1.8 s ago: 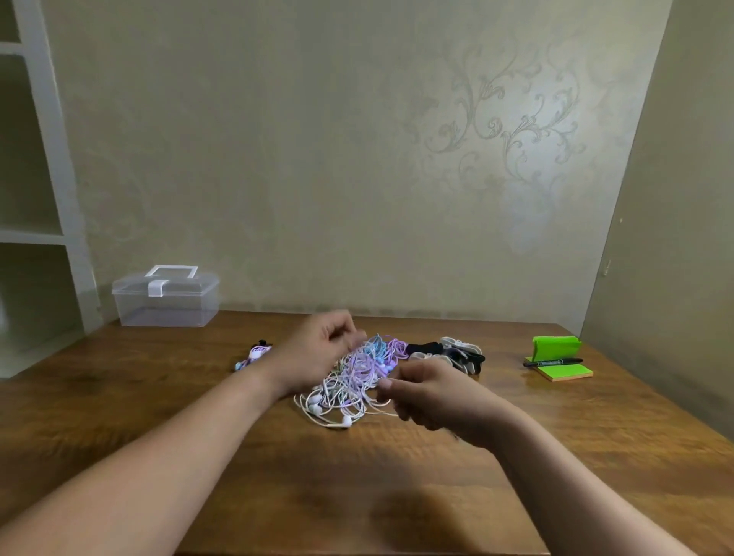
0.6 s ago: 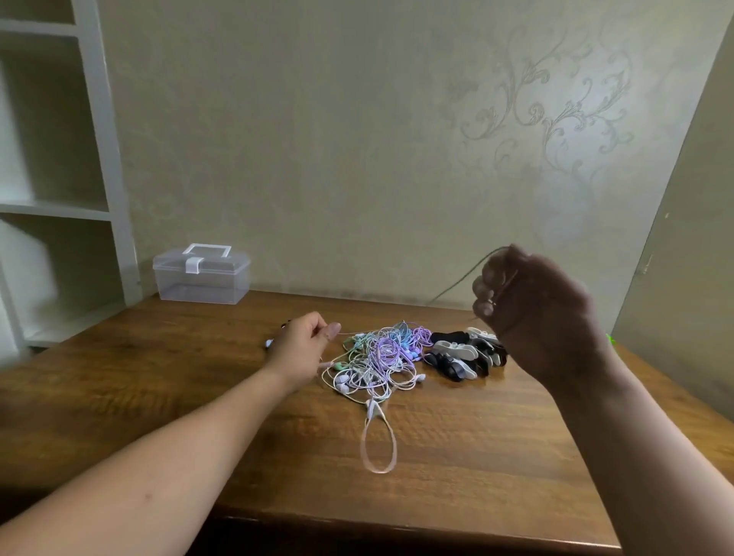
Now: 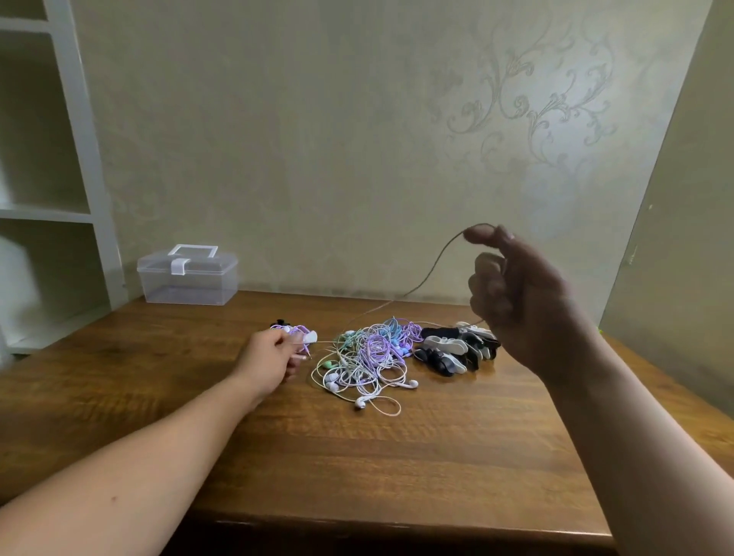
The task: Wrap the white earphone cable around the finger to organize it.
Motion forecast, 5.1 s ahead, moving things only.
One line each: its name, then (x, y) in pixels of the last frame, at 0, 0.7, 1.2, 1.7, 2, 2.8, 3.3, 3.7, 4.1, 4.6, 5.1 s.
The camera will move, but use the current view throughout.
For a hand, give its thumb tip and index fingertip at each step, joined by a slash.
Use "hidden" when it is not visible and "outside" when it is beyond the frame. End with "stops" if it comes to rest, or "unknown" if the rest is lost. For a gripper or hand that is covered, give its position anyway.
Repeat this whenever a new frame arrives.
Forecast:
white wired earphones: (373, 327) (371, 375) (398, 378) (383, 412) (382, 410) (405, 398) (397, 371) (382, 349) (386, 351) (388, 352) (395, 355)
left hand: (299, 333)/(298, 351) (367, 289)/(357, 290) (350, 298)/(343, 303) (355, 304)/(341, 315) (374, 338)/(366, 338) (383, 340)/(382, 346) (370, 339)/(378, 350) (378, 347)/(397, 330) (386, 349)/(405, 330) (386, 344)/(406, 338) (391, 351)/(404, 351)
right hand: (497, 235)/(467, 238) (363, 334)/(361, 347) (395, 303)/(402, 317) (393, 320)/(407, 326) (368, 312)/(374, 347) (380, 286)/(378, 306) (392, 318)/(400, 334) (398, 313)/(401, 331) (400, 306)/(397, 320) stops

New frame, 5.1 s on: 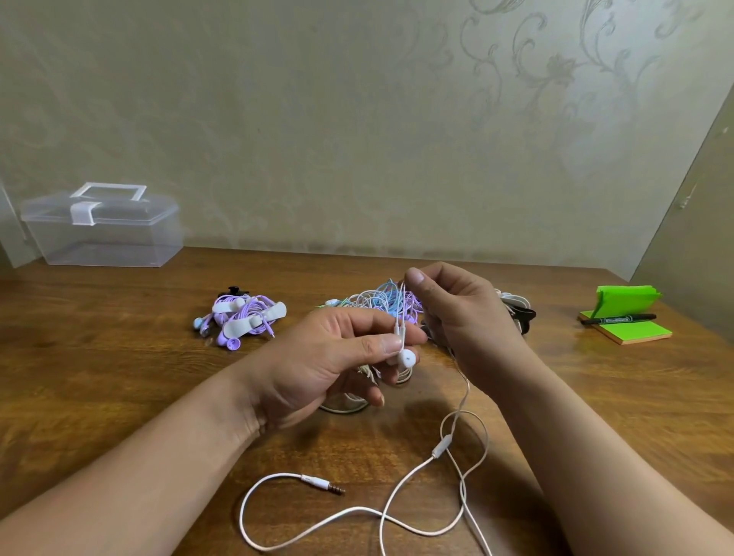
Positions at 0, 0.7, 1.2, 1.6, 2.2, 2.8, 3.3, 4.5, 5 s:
white wired earphones: (404, 346) (360, 302) (353, 305) (355, 307) (351, 312) (388, 345) (343, 298) (343, 299) (386, 341)
left hand: (398, 342)/(417, 341) (359, 301)/(379, 267) (353, 304)/(366, 262) (354, 305)/(368, 262) (350, 321)/(365, 272) (382, 363)/(417, 321) (339, 304)/(350, 253) (337, 312)/(351, 264) (378, 364)/(396, 363)
right hand: (411, 274)/(408, 293) (373, 299)/(370, 323) (381, 314)/(356, 316) (375, 320)/(350, 309) (371, 315)/(374, 323) (399, 289)/(397, 297) (358, 334)/(371, 357) (352, 330)/(357, 348) (396, 299)/(401, 310)

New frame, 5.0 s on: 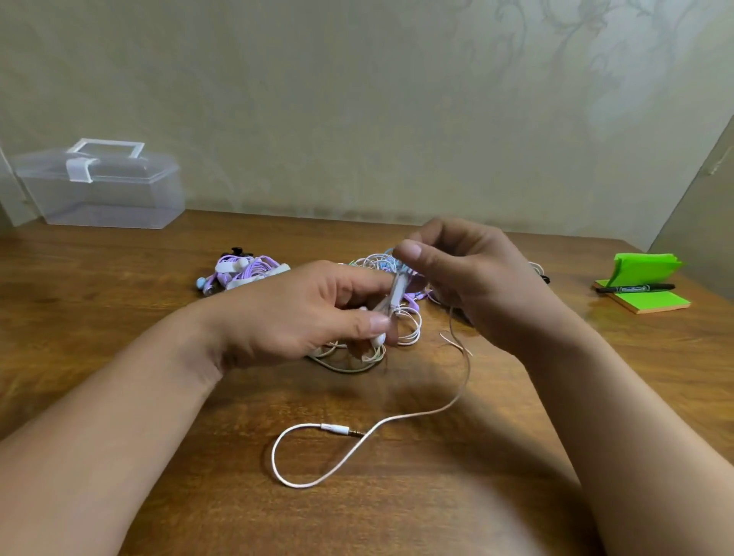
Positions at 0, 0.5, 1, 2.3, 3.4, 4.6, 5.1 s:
white wired earphones: (396, 298) (363, 244) (362, 248) (376, 260) (352, 259) (339, 226) (398, 277)
left hand: (387, 321)/(405, 321) (364, 252)/(376, 214) (353, 239)/(377, 217) (371, 284)/(392, 239) (350, 275)/(373, 249) (344, 246)/(352, 199) (388, 295)/(405, 309)
right hand: (407, 254)/(412, 266) (370, 273)/(350, 273) (359, 277)/(354, 290) (400, 261)/(407, 267) (359, 302)/(362, 317) (361, 282)/(355, 305) (413, 237)/(420, 253)

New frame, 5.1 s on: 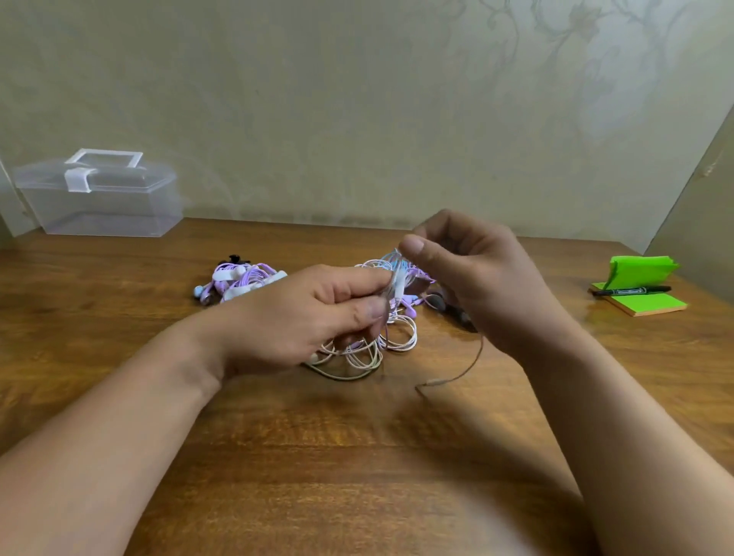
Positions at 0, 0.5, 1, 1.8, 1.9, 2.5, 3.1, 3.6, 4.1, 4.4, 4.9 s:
white wired earphones: (396, 284) (343, 227) (398, 281) (375, 250) (380, 258) (376, 268) (359, 255) (332, 239) (334, 244) (338, 236) (359, 248)
black cable clip: hidden hidden hidden hidden hidden hidden (443, 298) (439, 267) (407, 275) (387, 281) (392, 284)
cream white cable clips: (479, 290) (479, 290) (479, 290) (479, 290) (479, 290) (463, 286) (449, 283) (415, 294) (435, 350) stops
left hand: (386, 303)/(403, 316) (342, 246)/(357, 199) (393, 296)/(418, 310) (367, 269)/(390, 228) (367, 278)/(395, 238) (375, 285)/(397, 296) (357, 268)/(385, 259) (333, 237)/(368, 235) (333, 217)/(366, 245) (334, 216)/(342, 244) (353, 242)/(343, 272)
right hand: (409, 245)/(417, 260) (357, 291)/(361, 315) (406, 242)/(396, 261) (370, 282)/(366, 290) (374, 284)/(377, 291) (385, 264)/(400, 281) (442, 302)/(448, 298) (425, 241)/(414, 266) (393, 255)/(395, 278) (377, 261)/(387, 282) (381, 246)/(378, 278)

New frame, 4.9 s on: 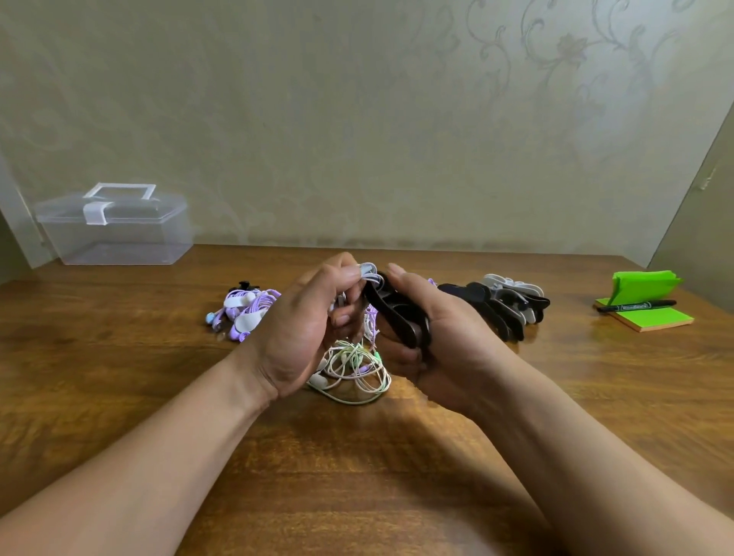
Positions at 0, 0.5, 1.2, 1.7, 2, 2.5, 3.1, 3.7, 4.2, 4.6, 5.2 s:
white wired earphones: (364, 276) (396, 293) (366, 274) (359, 310) (364, 306) (379, 282) (352, 275) (376, 279) (361, 274) (361, 289) (363, 294)
black cable clip: (397, 310) (404, 288) (381, 289) (393, 293) (401, 293) (410, 294) (376, 289) (374, 287) (372, 293) (381, 306) (383, 307)
left hand: (358, 270)/(349, 299) (414, 322)/(382, 322) (369, 277)/(378, 293) (384, 278)/(407, 304) (385, 274)/(413, 295) (382, 294)/(396, 297) (354, 277)/(371, 284) (359, 290)/(384, 266) (355, 293)/(374, 260) (367, 304)/(367, 281) (374, 311)/(366, 294)
right hand: (385, 273)/(383, 304) (414, 250)/(382, 282) (377, 296)/(384, 283) (381, 288)/(387, 285) (384, 286)/(396, 288) (394, 290)/(409, 292) (383, 309)/(368, 260) (368, 311)/(392, 276) (366, 313)/(386, 264) (378, 326)/(381, 290) (379, 330)/(385, 290)

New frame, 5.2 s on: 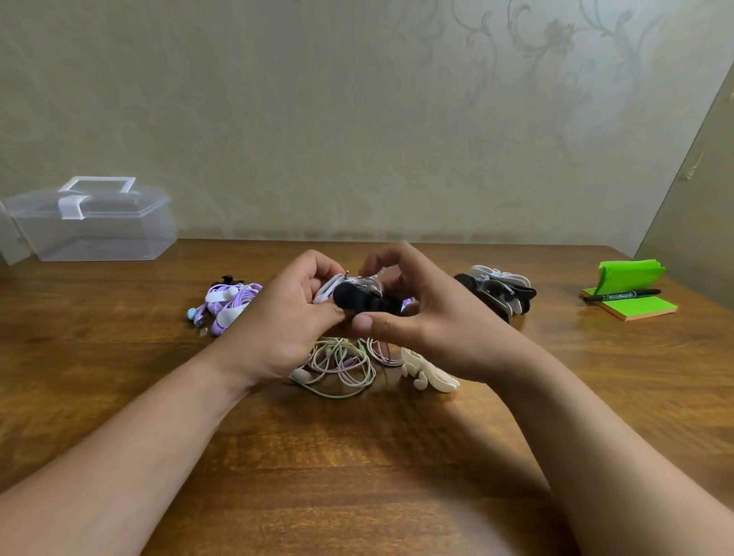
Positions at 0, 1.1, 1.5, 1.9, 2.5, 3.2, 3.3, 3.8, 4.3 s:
white wired earphones: (344, 285) (364, 290) (367, 292) (339, 279) (353, 274) (364, 310) (361, 314) (363, 324) (367, 297)
black cable clip: (365, 299) (380, 285) (394, 287) (376, 284) (352, 287) (355, 327) (353, 330) (353, 343) (349, 320)
left hand: (356, 303)/(348, 286) (365, 297)/(387, 303) (370, 304)/(373, 307) (361, 280)/(346, 286) (335, 279)/(346, 269) (357, 299)/(365, 294) (349, 300)/(367, 293) (356, 303)/(370, 301) (374, 296)/(374, 281)
right hand: (360, 322)/(366, 281) (374, 291)/(387, 283) (369, 292)/(391, 291) (361, 291)/(366, 261) (341, 305)/(342, 263) (371, 288)/(359, 285) (370, 288)/(358, 284) (366, 302)/(363, 302) (383, 272)/(387, 287)

